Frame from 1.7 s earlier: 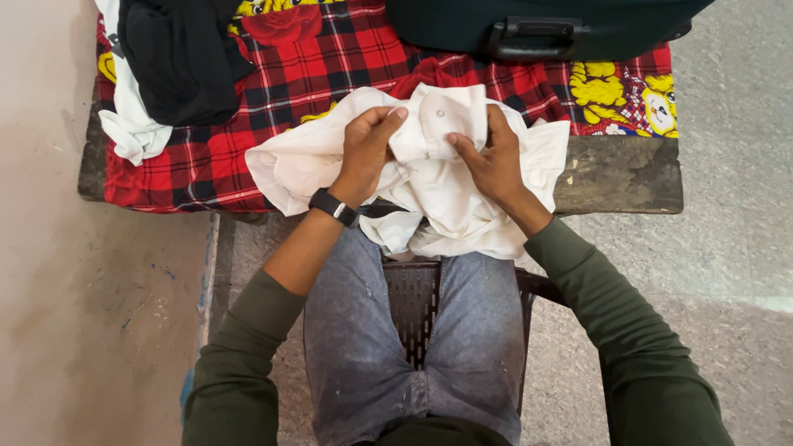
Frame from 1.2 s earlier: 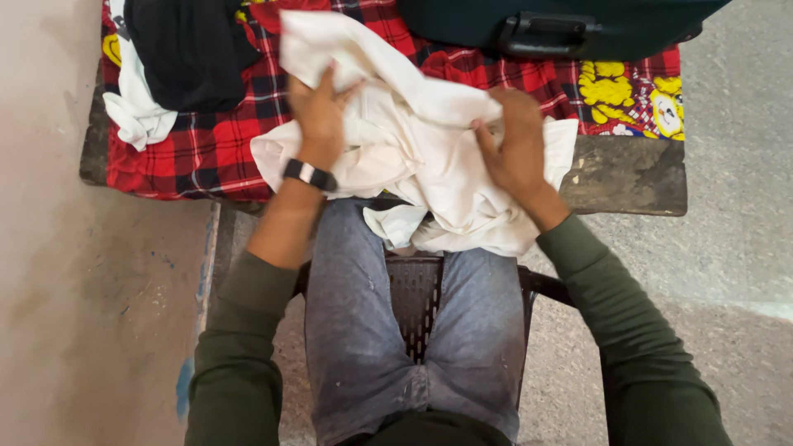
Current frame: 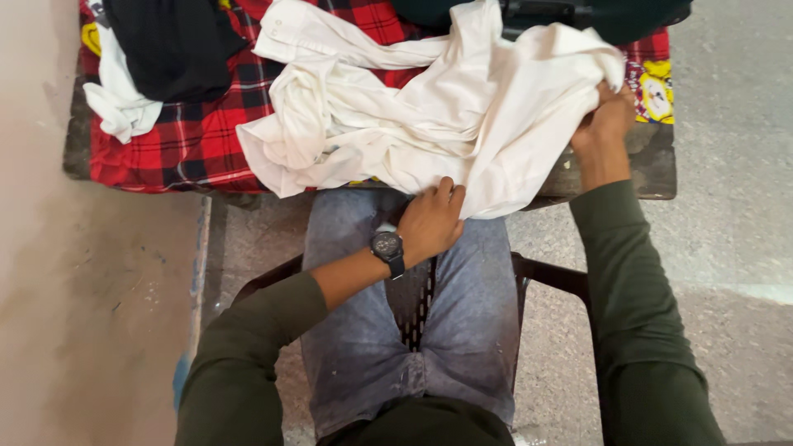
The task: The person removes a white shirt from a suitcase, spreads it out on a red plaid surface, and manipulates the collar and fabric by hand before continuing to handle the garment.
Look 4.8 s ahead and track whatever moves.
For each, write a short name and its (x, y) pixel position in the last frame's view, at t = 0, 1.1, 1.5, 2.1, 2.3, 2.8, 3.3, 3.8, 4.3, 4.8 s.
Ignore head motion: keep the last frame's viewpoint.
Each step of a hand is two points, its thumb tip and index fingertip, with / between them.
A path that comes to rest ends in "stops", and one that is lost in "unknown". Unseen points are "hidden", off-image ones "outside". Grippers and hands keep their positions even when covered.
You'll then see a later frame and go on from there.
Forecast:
white long-sleeved shirt: (434, 118) (453, 107) (457, 96) (429, 103) (429, 99) (415, 95) (419, 91) (403, 91) (350, 84) (372, 106)
left hand: (460, 221)/(458, 194) (385, 120)/(389, 77) (361, 91)/(364, 4) (367, 132)/(351, 85) (353, 113)/(345, 83) (344, 114)/(325, 59) (338, 112)/(328, 86) (408, 153)/(392, 65) (412, 112)/(397, 75) (456, 185)/(475, 148)
right hand: (600, 81)/(601, 63) (624, 95)/(635, 72) (635, 97)/(637, 83) (553, 108)/(596, 68) (551, 107)/(586, 81) (564, 105)/(594, 93) (571, 92)/(573, 73) (503, 96)/(512, 78) (479, 95)/(475, 101) (458, 126)/(432, 145)

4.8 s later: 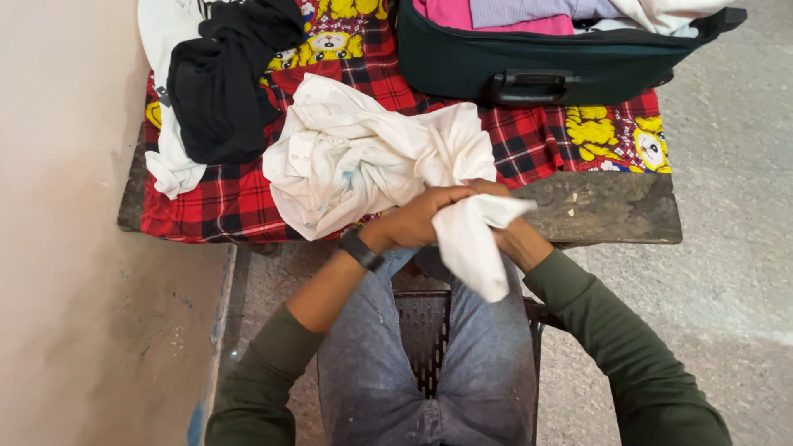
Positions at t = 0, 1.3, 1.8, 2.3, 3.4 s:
white long-sleeved shirt: (390, 161) (364, 141) (335, 57) (228, 55) (171, 27)
left hand: (467, 232)/(484, 199) (427, 206)/(413, 186) (339, 197)/(335, 128) (233, 104)/(201, 89) (404, 150)/(400, 123)
right hand: (469, 179)/(445, 195) (443, 157)/(398, 179) outside/(347, 7) unknown

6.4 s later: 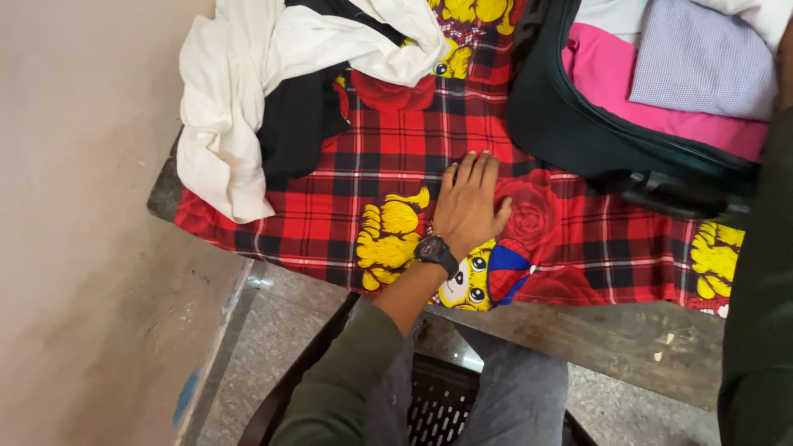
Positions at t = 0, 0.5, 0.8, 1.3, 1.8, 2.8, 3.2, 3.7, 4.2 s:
white button-up shirt: (758, 15) (746, 42) (735, 65) (706, 124) (516, 222) (538, 246) (528, 256) (525, 257) (518, 251)
left hand: (506, 200)/(492, 158) (506, 202)/(494, 160) (507, 200)/(494, 157) (513, 201)/(497, 159) (417, 187)/(430, 174) (465, 249)/(470, 212) (452, 250)/(459, 208) (463, 248)/(462, 220) (434, 209)/(430, 202)

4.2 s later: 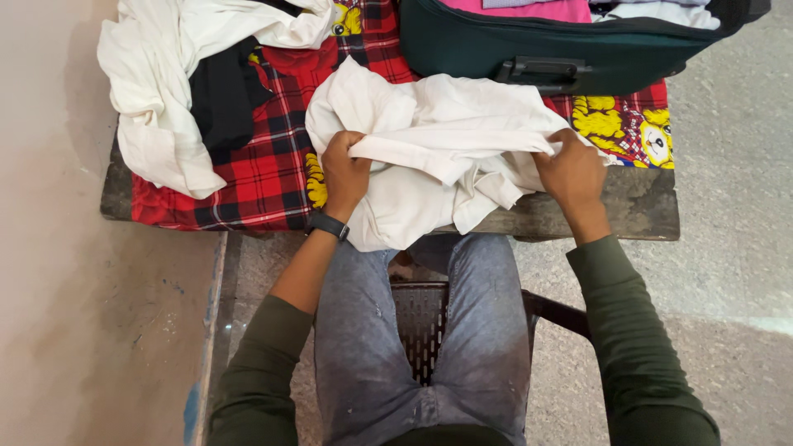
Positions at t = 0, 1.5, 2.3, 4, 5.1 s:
white button-up shirt: (440, 146) (449, 140) (450, 142) (436, 114) (424, 135)
left hand: (370, 149)/(364, 143) (367, 146)/(329, 96) (398, 159)/(365, 115) (365, 143)/(357, 126) (337, 150)/(341, 128)
right hand: (531, 147)/(551, 139) (592, 120)/(601, 100) (590, 120)/(585, 101) (521, 22)/(550, 2) (491, 172)/(487, 146)

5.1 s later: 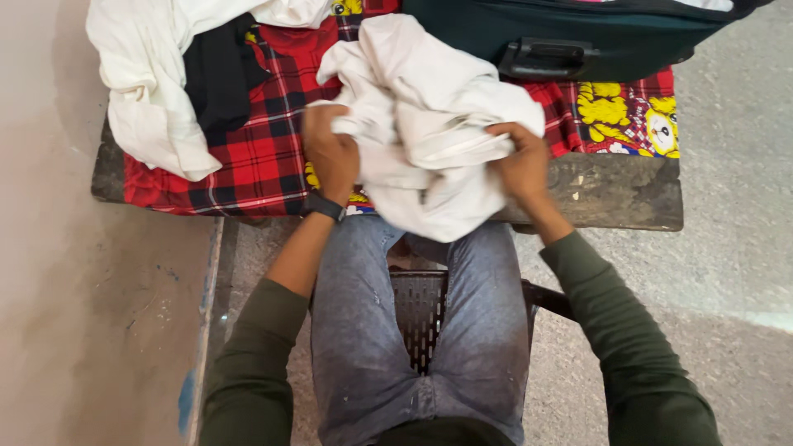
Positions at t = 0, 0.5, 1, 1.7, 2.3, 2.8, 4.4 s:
white button-up shirt: (428, 124) (461, 126) (474, 124) (466, 133) (453, 134) (451, 117) (449, 116)
left hand: (338, 137)/(343, 115) (366, 133)/(357, 95) (389, 162)/(390, 151) (412, 179)/(412, 172) (422, 188)/(413, 175) (423, 192)/(413, 180) (427, 178)/(421, 147)
right hand: (494, 163)/(490, 136) (622, 120)/(619, 115) (647, 121)/(655, 111) (500, 163)/(513, 131) (476, 134)/(461, 105) outside unknown

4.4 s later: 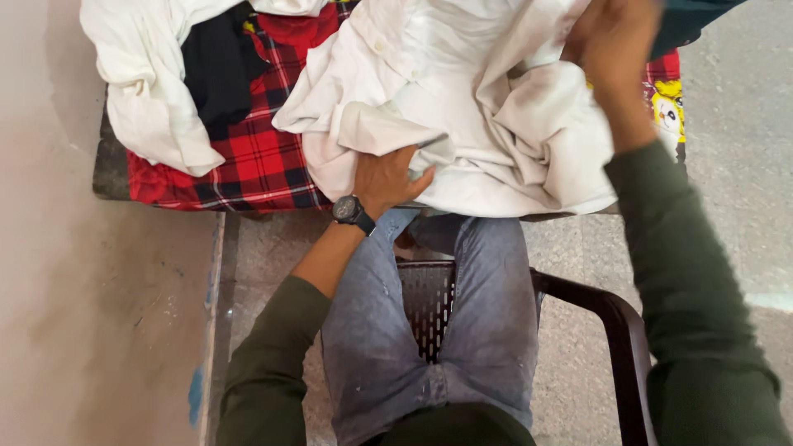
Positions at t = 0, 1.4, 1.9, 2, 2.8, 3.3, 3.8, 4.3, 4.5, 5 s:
white button-up shirt: (452, 105) (469, 91) (467, 100) (470, 102) (492, 103) (488, 109) (499, 98) (502, 123) stops
left hand: (431, 169)/(424, 138) (430, 171)/(421, 139) (410, 144)/(406, 126) (402, 136)/(395, 125) (396, 138)/(388, 123) (419, 148)/(397, 95) (418, 154)/(426, 117) (424, 181)/(438, 180) (439, 195)/(452, 198) (369, 124)/(364, 124)

